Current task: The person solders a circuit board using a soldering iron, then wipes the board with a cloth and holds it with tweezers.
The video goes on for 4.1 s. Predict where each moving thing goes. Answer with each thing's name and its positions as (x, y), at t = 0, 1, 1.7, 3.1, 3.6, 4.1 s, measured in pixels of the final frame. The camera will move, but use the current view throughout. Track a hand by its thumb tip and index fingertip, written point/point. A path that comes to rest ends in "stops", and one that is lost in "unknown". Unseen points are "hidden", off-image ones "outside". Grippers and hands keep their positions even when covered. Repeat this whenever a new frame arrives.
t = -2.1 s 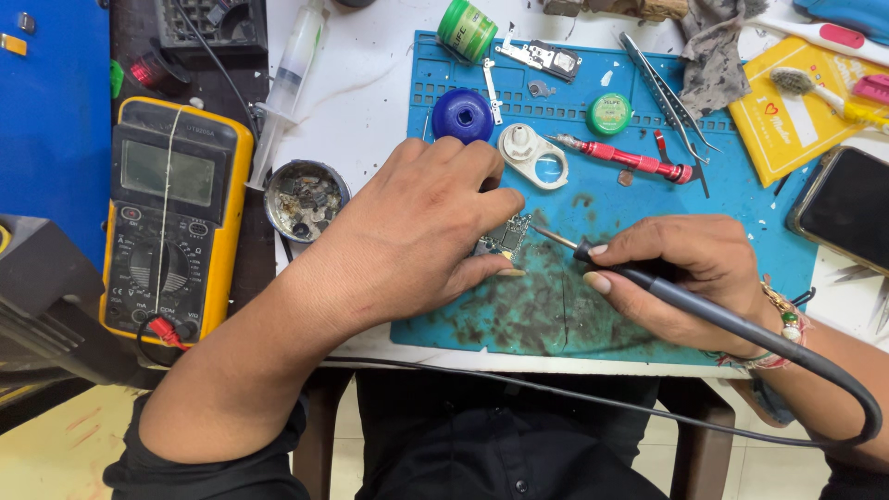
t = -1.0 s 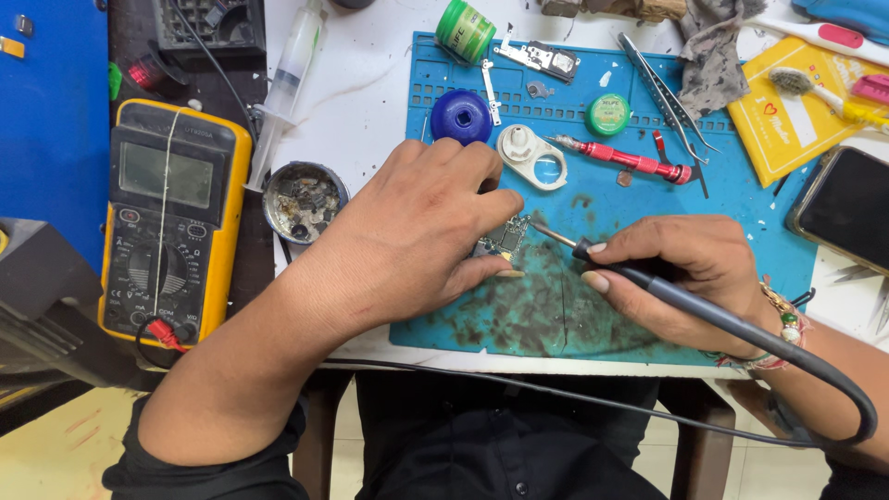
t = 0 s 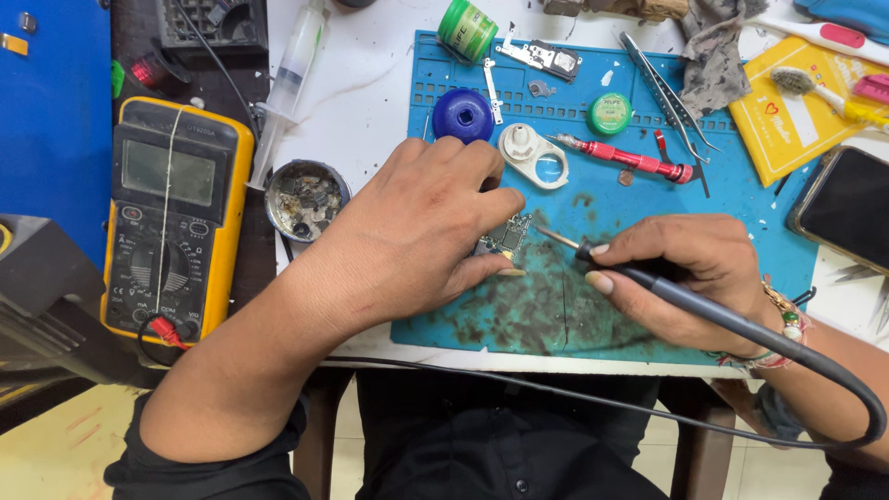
soldering iron with dark handle: (649, 281) (688, 305) (583, 269) outside outside hidden
left hand: (500, 274)/(509, 208) (502, 271)/(505, 209) (559, 275)/(553, 269) outside (207, 0)/outside (404, 299)/(390, 270)
right hand: (601, 280)/(603, 257) (624, 277)/(634, 271) (561, 263)/(578, 245) (537, 262)/(551, 221) (566, 195)/(587, 172) (659, 90)/(677, 47)

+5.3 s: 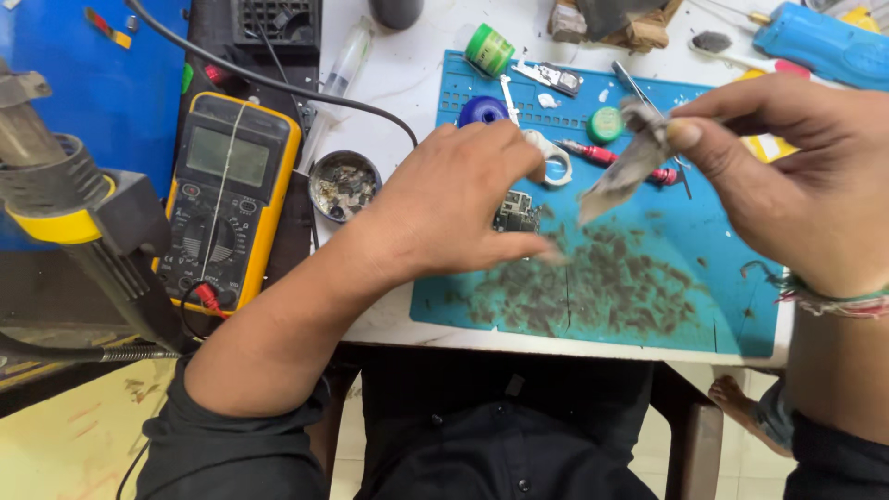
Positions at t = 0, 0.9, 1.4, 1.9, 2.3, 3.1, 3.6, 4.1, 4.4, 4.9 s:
stained grey cloth: (628, 157) (553, 208) (602, 228) (550, 237) (539, 235) (532, 237) stops
left hand: (546, 253)/(529, 177) (543, 182)/(548, 169) (562, 234)/(558, 221) (502, 289)/(510, 224) (501, 282)/(499, 233) stops
right hand: (685, 134)/(691, 120) (580, 193)/(558, 179) (638, 184)/(618, 192) (576, 261)/(553, 242) (571, 265)/(544, 243) (575, 272)/(540, 243) stops

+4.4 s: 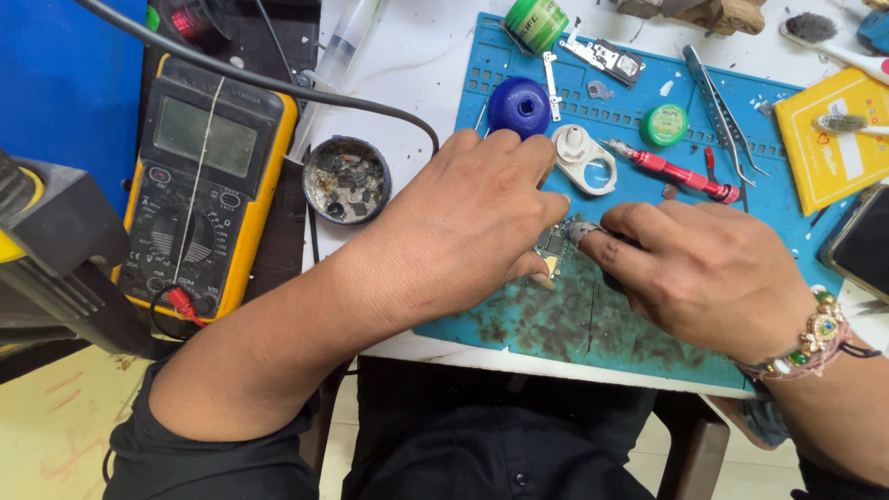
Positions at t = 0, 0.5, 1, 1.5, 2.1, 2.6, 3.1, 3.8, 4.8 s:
right hand: (625, 274)/(586, 239) (620, 274)/(582, 239) (615, 272)/(580, 239) (617, 276)/(578, 239) (613, 275)/(580, 238) (612, 275)/(576, 237) (614, 270)/(589, 239) (602, 285)/(581, 241) (605, 292)/(582, 241)

